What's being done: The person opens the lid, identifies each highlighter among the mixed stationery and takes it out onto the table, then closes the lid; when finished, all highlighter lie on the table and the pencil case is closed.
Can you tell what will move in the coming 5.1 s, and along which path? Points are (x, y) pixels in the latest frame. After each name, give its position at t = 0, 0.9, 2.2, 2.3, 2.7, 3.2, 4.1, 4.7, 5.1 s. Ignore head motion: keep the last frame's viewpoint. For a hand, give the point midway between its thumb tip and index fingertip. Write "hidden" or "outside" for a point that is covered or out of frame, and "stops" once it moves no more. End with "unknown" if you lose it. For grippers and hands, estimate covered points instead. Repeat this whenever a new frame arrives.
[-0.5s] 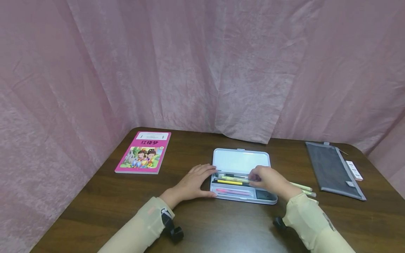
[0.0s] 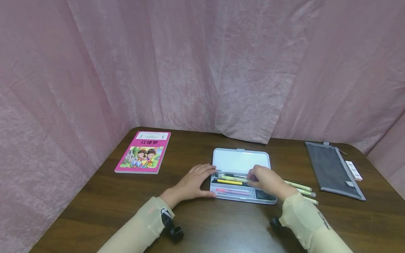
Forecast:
green highlighter: (238, 179) (238, 179) (261, 171) (264, 172) (277, 177) (291, 189) (299, 201) stops
right hand: (245, 183) (246, 183) (272, 177) (275, 177) (288, 182) (302, 195) (311, 207) stops

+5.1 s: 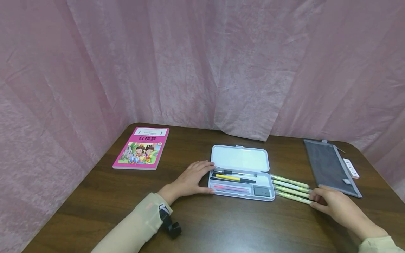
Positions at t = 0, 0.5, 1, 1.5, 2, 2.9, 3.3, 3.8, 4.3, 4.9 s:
right hand: (307, 204) (307, 198) (292, 182) (269, 178) (250, 181) (238, 190) stops

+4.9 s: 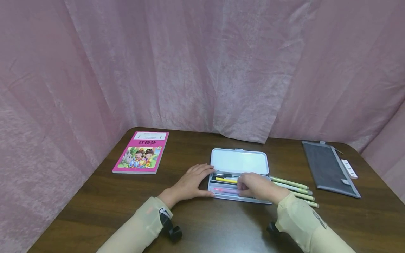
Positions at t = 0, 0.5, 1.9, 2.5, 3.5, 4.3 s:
pink highlighter: (230, 190) (231, 186) (280, 186) (297, 198) (299, 202) (304, 203)
right hand: (237, 193) (239, 189) (289, 192) (307, 204) (307, 209) (298, 192)

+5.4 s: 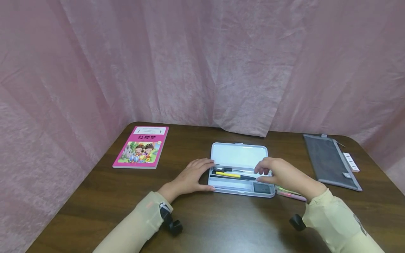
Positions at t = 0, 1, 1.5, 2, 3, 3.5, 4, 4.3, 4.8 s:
blue highlighter: (231, 188) (231, 188) (231, 188) (231, 188) (234, 183) (248, 176) (267, 172) (278, 176) (296, 188)
right hand: (255, 177) (238, 189) (237, 191) (238, 191) (242, 186) (256, 180) (273, 178) (284, 182) (300, 192)

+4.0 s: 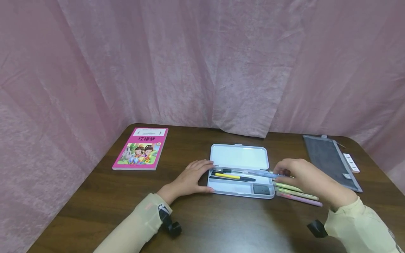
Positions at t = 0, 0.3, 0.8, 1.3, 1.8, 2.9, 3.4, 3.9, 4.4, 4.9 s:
blue highlighter: (266, 174) (277, 178) (295, 189) (301, 201) (300, 203) (297, 208) stops
right hand: (272, 179) (283, 184) (300, 193) (306, 206) (303, 208) (301, 205) (300, 200) (287, 181) (274, 168) (265, 163)

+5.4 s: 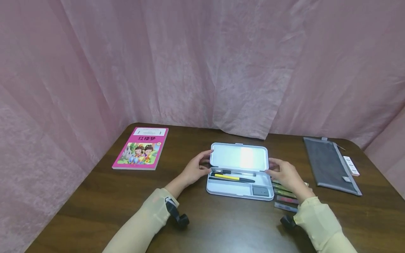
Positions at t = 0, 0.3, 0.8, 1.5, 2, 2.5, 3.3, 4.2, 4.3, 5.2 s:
left hand: (211, 159) (210, 160) (209, 158) (210, 161) (210, 162) (210, 163) (211, 164) (211, 170) (212, 171) (218, 176)
right hand: (265, 166) (265, 166) (266, 167) (266, 169) (265, 159) (266, 152) (267, 164) (264, 174) (263, 175) (259, 182)

